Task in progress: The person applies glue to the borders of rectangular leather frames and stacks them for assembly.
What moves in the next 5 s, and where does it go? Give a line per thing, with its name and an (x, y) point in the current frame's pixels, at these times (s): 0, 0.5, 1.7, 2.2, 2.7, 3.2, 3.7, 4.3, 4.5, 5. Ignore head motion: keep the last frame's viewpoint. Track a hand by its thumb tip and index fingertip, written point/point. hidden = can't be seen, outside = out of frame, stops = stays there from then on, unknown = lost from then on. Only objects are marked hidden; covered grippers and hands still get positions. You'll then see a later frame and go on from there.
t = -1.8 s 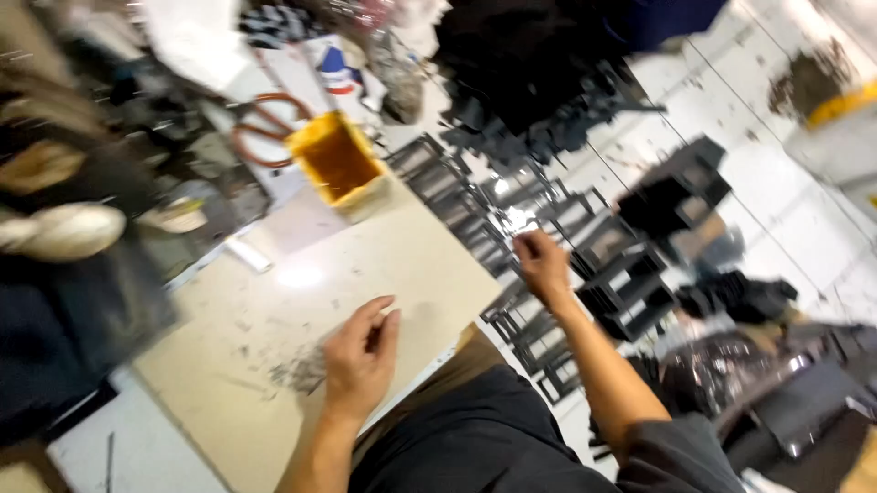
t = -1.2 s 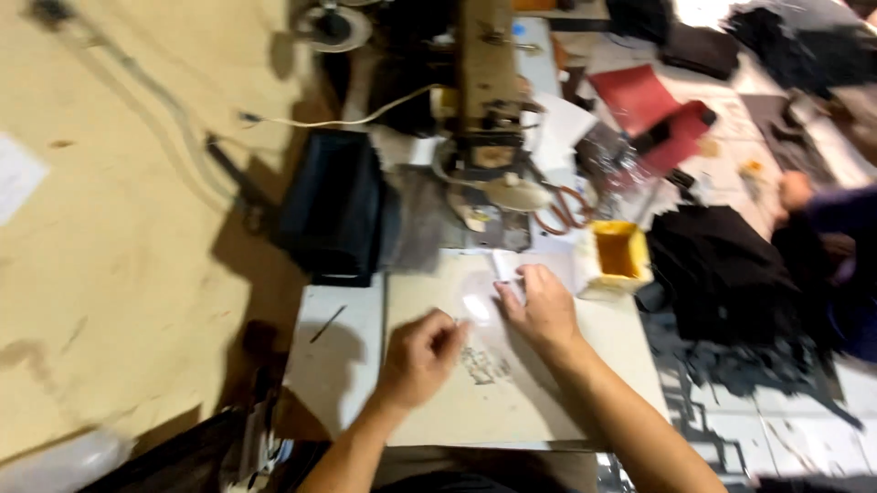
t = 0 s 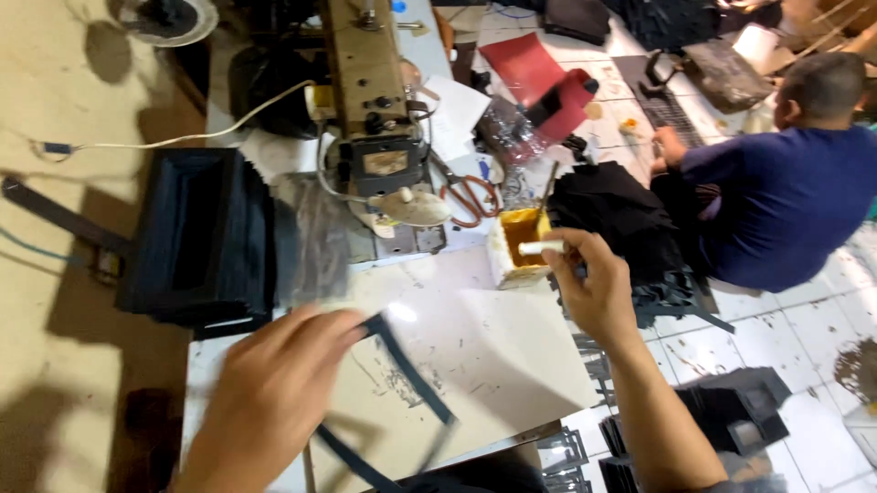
small white glue applicator stick: (541, 248) (525, 237) (455, 288) (396, 288) (393, 302) (401, 348) (408, 405) (481, 362) (530, 255) (523, 226)
black rectangular leather frame: (377, 404) (419, 373) (422, 359) (417, 362) (410, 357) (413, 357) stops
left hand: (354, 344)/(352, 317) (385, 364)/(365, 317) (381, 343)/(362, 284) (378, 345)/(353, 281) (376, 344)/(350, 280) (377, 342)/(355, 284) (378, 340)/(354, 283) (378, 339)/(358, 283) (414, 394)/(410, 355) (371, 411)/(379, 413)
right hand: (545, 252)/(547, 238) (526, 235)/(527, 223) (471, 281)/(464, 266) (401, 282)/(399, 277) (400, 298)/(397, 286) (421, 348)/(402, 333) (421, 409)/(407, 393) (511, 361)/(498, 351) (549, 251)/(544, 240) (528, 225)/(525, 217)

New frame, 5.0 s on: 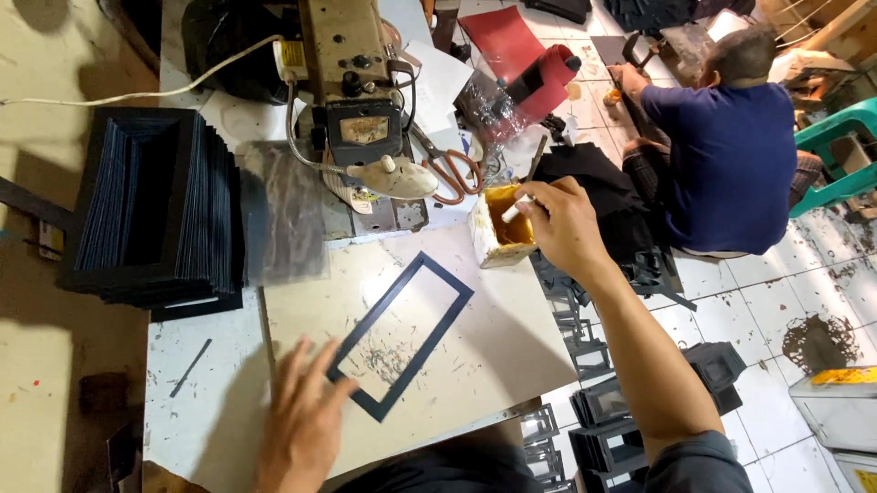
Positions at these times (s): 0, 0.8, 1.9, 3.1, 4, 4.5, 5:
small white glue applicator stick: (517, 208) (467, 297) (370, 373) (525, 207) (503, 260) (379, 264) (381, 282)
black rectangular leather frame: (400, 336) (432, 347) (426, 348) (410, 344) (416, 337) (413, 342) (409, 339)
left hand: (354, 399)/(363, 400) (345, 354)/(338, 331) (349, 345)/(337, 340) (355, 361)/(364, 343) (372, 325)/(348, 263) (373, 329)/(343, 262) (369, 328)/(341, 260)
right hand: (521, 207)/(519, 199) (479, 290)/(470, 275) (380, 373)/(367, 368) (531, 205)/(528, 194) (511, 249)/(500, 241) (386, 259)/(383, 250) (389, 277)/(383, 266)

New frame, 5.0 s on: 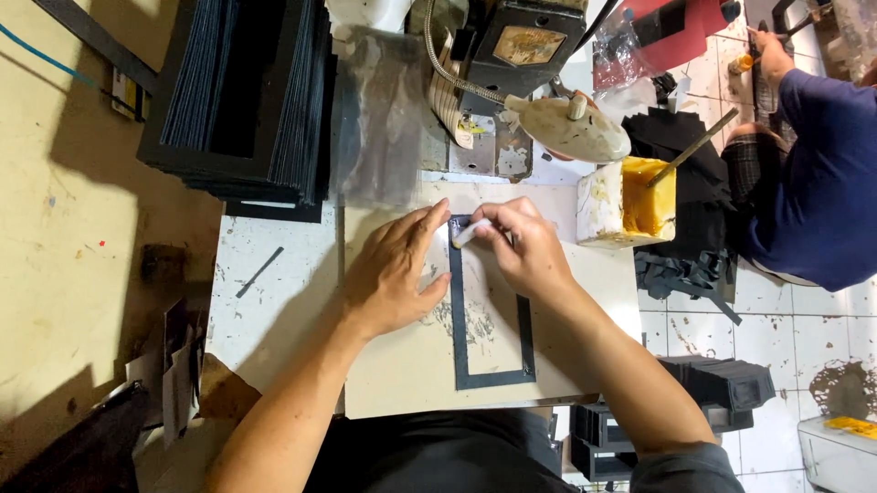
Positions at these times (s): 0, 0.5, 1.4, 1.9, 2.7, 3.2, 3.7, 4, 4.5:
small white glue applicator stick: (470, 233) (472, 304) (525, 376) (661, 193) (664, 210) (466, 288) (444, 286) (441, 329) (500, 331)
black rectangular leather frame: (491, 301) (489, 300) (488, 297) (502, 298) (510, 321) (512, 320) (507, 314) stops
left hand: (446, 278)/(440, 199) (445, 274)/(439, 198) (440, 267)/(434, 194) (486, 368)/(484, 364) (414, 311)/(410, 270) (425, 307)/(424, 274) (428, 308)/(426, 278) (428, 307)/(427, 274) (425, 301)/(424, 271)
right hand: (480, 229)/(476, 216) (485, 304)/(475, 290) (550, 372)/(541, 359) (660, 189)/(660, 174) (671, 200)/(674, 188) (483, 289)/(475, 268) (476, 289)/(459, 267) (463, 328)/(454, 318) (526, 352)/(516, 344)

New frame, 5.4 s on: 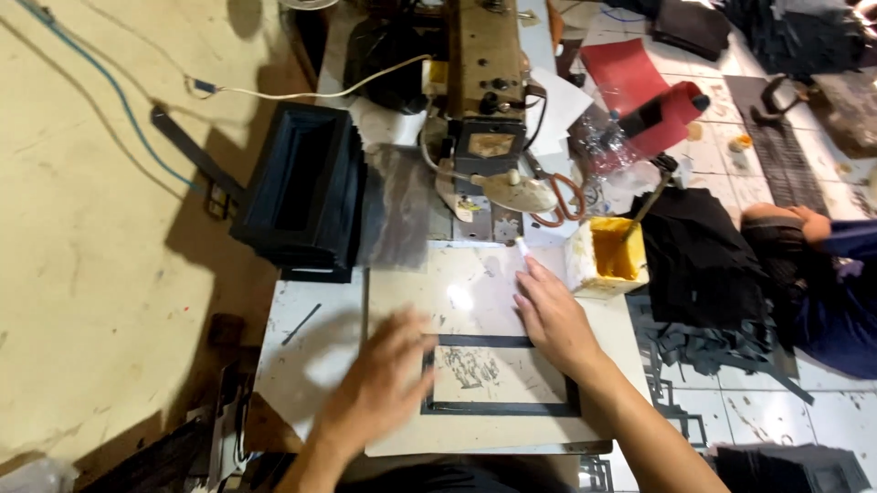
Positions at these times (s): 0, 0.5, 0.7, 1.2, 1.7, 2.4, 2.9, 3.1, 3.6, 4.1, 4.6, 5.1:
clear plastic sheet: hidden (396, 204) (398, 204) (403, 199) (358, 208) (502, 422) (503, 387) stops
left hand: (437, 377)/(432, 349) (411, 261)/(401, 226) (411, 252)/(407, 233) (368, 177)/(372, 183) (236, 210)/(233, 189) (422, 412)/(427, 390) (435, 398)/(429, 413) (436, 399)/(426, 417) (435, 396)/(423, 412) stops
right hand: (519, 300)/(518, 276) (515, 317)/(515, 296) (493, 309)/(490, 290) (421, 258)/(406, 244) (401, 243)/(398, 215) (591, 421)/(578, 433) (580, 398)/(579, 401) (581, 396)/(584, 397) (574, 392)/(581, 397) (570, 385)/(579, 393) stops

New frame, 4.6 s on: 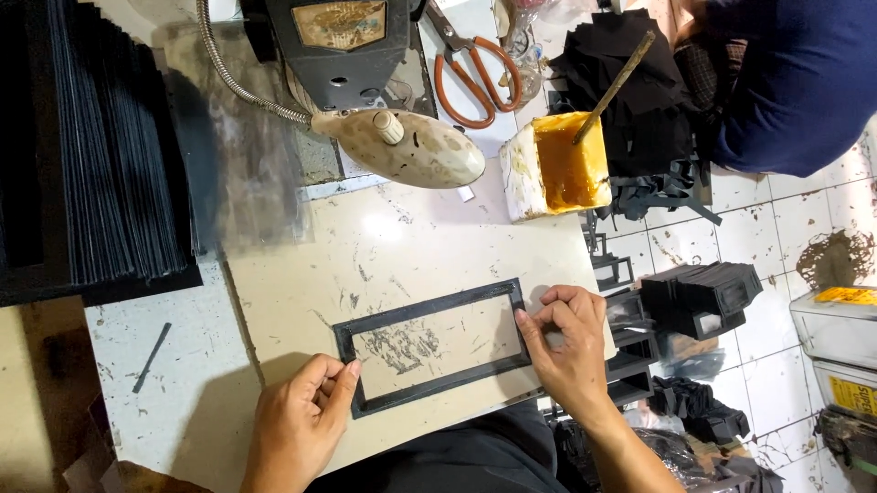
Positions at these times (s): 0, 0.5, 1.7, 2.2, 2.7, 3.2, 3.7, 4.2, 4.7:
black rectangular leather frame: (434, 348) (434, 348) (420, 351) (416, 380) (406, 380) (426, 360) (427, 350) (417, 354) (419, 350)
clear plastic sheet: (436, 348) (436, 347) (421, 338) (432, 353) (423, 353) (432, 342) (431, 335) (412, 341) (412, 337)
left hand: (361, 366)/(348, 389) (359, 370)/(346, 385) (402, 424)/(391, 396) (376, 434)/(355, 404) (369, 419)/(355, 395) (374, 356)/(358, 323) (434, 343)/(416, 307) (486, 359)/(460, 299) (490, 359)/(462, 291)
right hand: (518, 317)/(533, 326) (516, 318)/(533, 327) (518, 351)/(556, 303) (371, 386)/(368, 319) (350, 347)/(352, 277) (411, 306)/(430, 256) (463, 291)/(495, 250) (494, 295)/(532, 253) (505, 336)/(539, 289)

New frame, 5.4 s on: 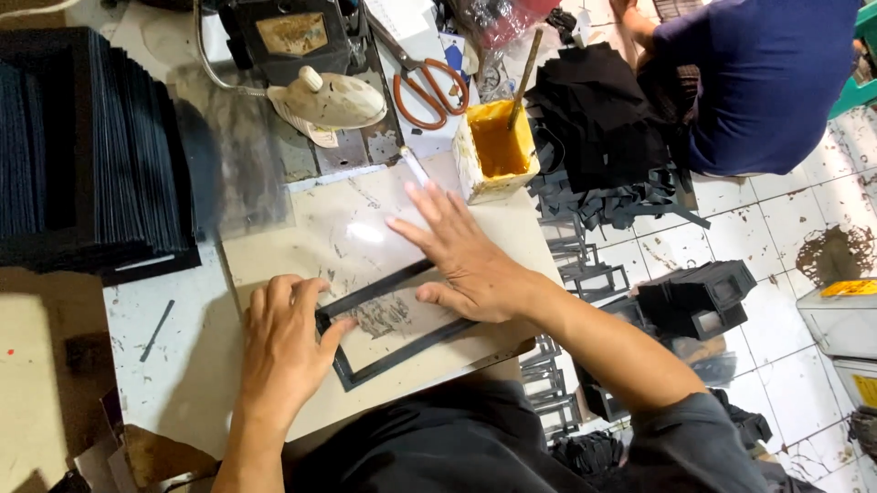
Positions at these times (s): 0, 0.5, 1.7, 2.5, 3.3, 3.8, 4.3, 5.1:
small white glue applicator stick: (414, 167) (414, 167) (414, 167) (414, 167) (414, 167) (414, 167) (414, 167) (439, 194)
black rectangular leather frame: (399, 320) (411, 310) (649, 325) (538, 317) (522, 329) hidden hidden hidden
clear plastic sheet: (399, 320) (411, 310) (649, 325) (538, 317) (522, 329) hidden hidden hidden
left hand: (352, 326)/(321, 286) (357, 321)/(332, 307) (444, 293)/(440, 267) (434, 305)/(423, 278) (441, 305)/(435, 276) (484, 280)/(486, 258) (443, 368)/(424, 260) (83, 210)/(78, 190)
right hand: (415, 294)/(393, 220) (496, 254)/(467, 211) (672, 323)/(673, 319) (560, 314)/(559, 310) (472, 345)/(473, 339) (639, 281)/(577, 233) (421, 274)/(412, 201) (449, 205)/(445, 195)

